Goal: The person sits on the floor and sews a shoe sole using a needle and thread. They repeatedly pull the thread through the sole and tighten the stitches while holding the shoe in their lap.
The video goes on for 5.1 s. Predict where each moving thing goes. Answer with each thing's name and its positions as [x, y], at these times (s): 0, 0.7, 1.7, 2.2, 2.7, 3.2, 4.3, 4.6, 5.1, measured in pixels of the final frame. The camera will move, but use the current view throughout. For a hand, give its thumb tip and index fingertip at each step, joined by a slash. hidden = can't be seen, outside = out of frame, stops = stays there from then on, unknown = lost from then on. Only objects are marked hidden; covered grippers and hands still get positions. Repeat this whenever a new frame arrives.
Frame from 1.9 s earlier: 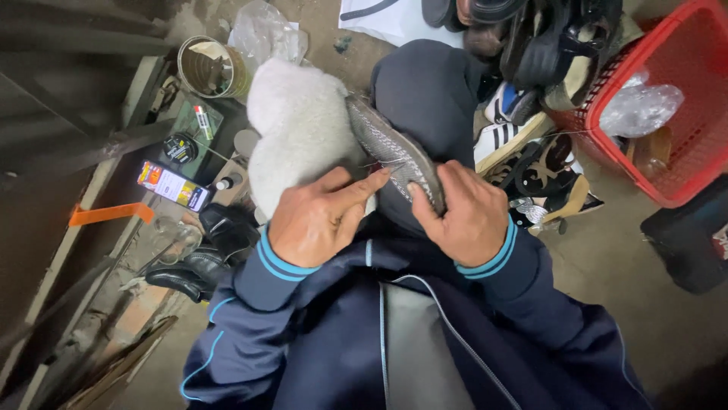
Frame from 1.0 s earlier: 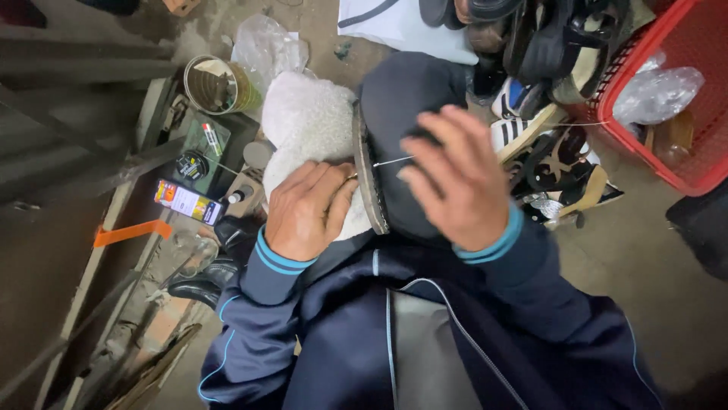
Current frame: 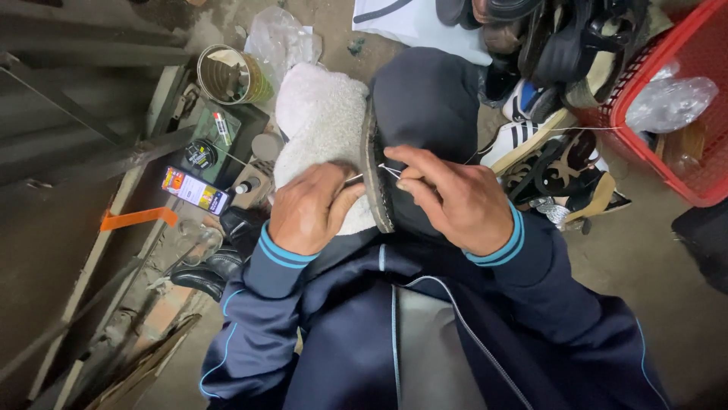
gray stitched shoe sole: [375, 169] [370, 172] [385, 166] [391, 164] [378, 172] [380, 174] [418, 151] [419, 152] [412, 153]
sewing awl needle: [354, 178] [314, 203] [365, 194] [369, 187] [266, 225] [368, 206] [426, 173] [434, 170] [407, 181]
white sewing thread: [390, 171] [397, 211] [376, 179] [380, 177] [428, 174] [378, 193] [409, 166] [413, 166] [396, 166]
left hand: [365, 187]/[350, 182] [330, 197]/[324, 214] [375, 192]/[371, 205] [379, 180]/[377, 173] [285, 202]/[281, 186] [372, 203]/[382, 191] [398, 200]/[418, 182] [408, 196]/[428, 179] [388, 201]/[416, 183]
right hand: [407, 181]/[395, 150] [416, 249]/[407, 247] [397, 196]/[406, 161] [399, 193]/[409, 160] [473, 168]/[470, 188] [372, 233]/[394, 174] [471, 173]/[477, 169] [467, 174]/[476, 170] [441, 184]/[461, 175]

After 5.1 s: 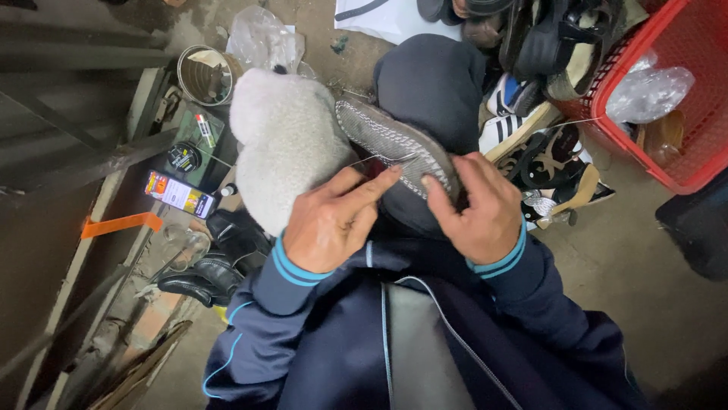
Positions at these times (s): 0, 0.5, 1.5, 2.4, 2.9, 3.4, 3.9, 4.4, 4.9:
gray stitched shoe sole: [398, 146] [379, 156] [363, 156] [358, 154] [357, 153] stops
sewing awl needle: [394, 173] [368, 176] [349, 163] [347, 161] [345, 160] [342, 158] [339, 159] stops
white sewing thread: [381, 158] [382, 165] [383, 178] [376, 164] [378, 154] [372, 158] [370, 162] [361, 178] [362, 151]
left hand: [375, 195]/[402, 175] [349, 177]/[377, 167] [344, 168]/[348, 163] [342, 164]/[346, 162] [341, 164]/[344, 164] [340, 162]/[339, 163] [336, 163]/[336, 164] [333, 161]/[334, 161] [331, 159]/[332, 163]
right hand: [428, 176]/[447, 167] [379, 191]/[400, 169] [410, 198]/[409, 213] [386, 173]/[375, 153] [391, 165]/[379, 139] [386, 175]/[370, 145] [383, 174]/[380, 170] [380, 192]/[372, 193] [384, 163]/[373, 159]

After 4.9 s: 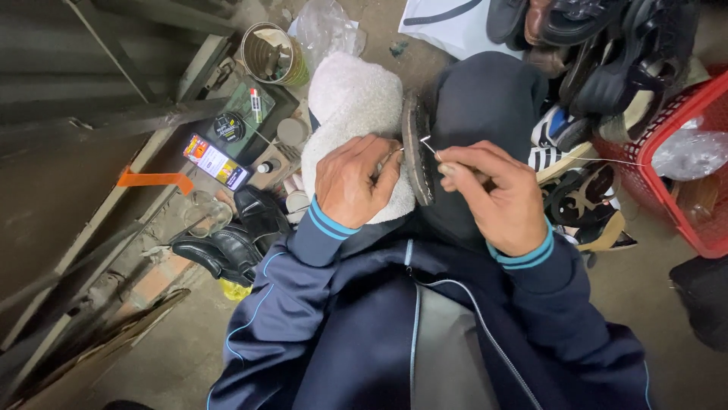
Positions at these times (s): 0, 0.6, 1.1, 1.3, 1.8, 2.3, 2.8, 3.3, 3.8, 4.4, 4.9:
sewing awl needle: [399, 150] [398, 150] [398, 150] [398, 150] [397, 150] [396, 151] [396, 151] [395, 151] [390, 153] [399, 151] [377, 165]
left hand: [396, 151]/[395, 156] [395, 151]/[395, 151] [395, 153]/[396, 152] [395, 152]/[396, 151] [395, 153]/[396, 152] [394, 152]/[397, 150] [392, 151]/[395, 150] [393, 151]/[395, 150] [391, 150]/[394, 152] [396, 150]/[398, 154] [405, 171]/[359, 175]
right hand: [451, 165]/[441, 159] [442, 161]/[433, 148] [439, 162]/[432, 149] [440, 162]/[430, 150] [440, 162]/[430, 144] [441, 163]/[430, 152] [436, 163]/[428, 146] [443, 163]/[428, 152] [449, 159]/[439, 138] [441, 157]/[432, 127] [450, 159]/[446, 128]

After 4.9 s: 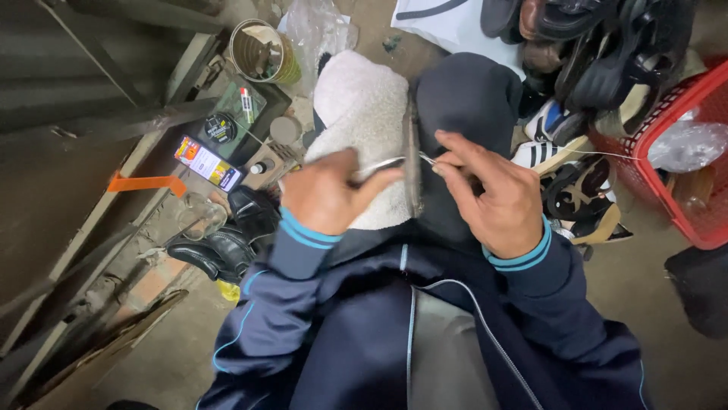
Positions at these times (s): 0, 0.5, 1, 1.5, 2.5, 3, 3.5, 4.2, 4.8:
gray stitched shoe sole: [412, 157] [412, 157] [412, 157] [421, 159] [428, 154] [420, 161] [420, 161] [421, 161] [467, 149]
sewing awl needle: [370, 170] [341, 182] [373, 192] [394, 181] [278, 170] [381, 189] [386, 195] [411, 204] [384, 178]
white sewing thread: [425, 158] [433, 177] [430, 163] [406, 170] [402, 166] [460, 167] [432, 168] [442, 195] [444, 157]
left hand: [398, 176]/[352, 179] [367, 177]/[349, 194] [388, 191]/[391, 183] [395, 167]/[378, 189] [311, 197]/[304, 195] [388, 187]/[396, 174] [399, 191]/[406, 176] [401, 192]/[412, 175] [384, 196]/[394, 163]
right hand: [444, 162]/[439, 132] [451, 205]/[443, 202] [433, 199]/[465, 197] [425, 197]/[439, 168] [427, 200]/[446, 184] [490, 175]/[506, 176] [438, 171]/[441, 170] [416, 224]/[447, 196] [520, 187]/[545, 209]

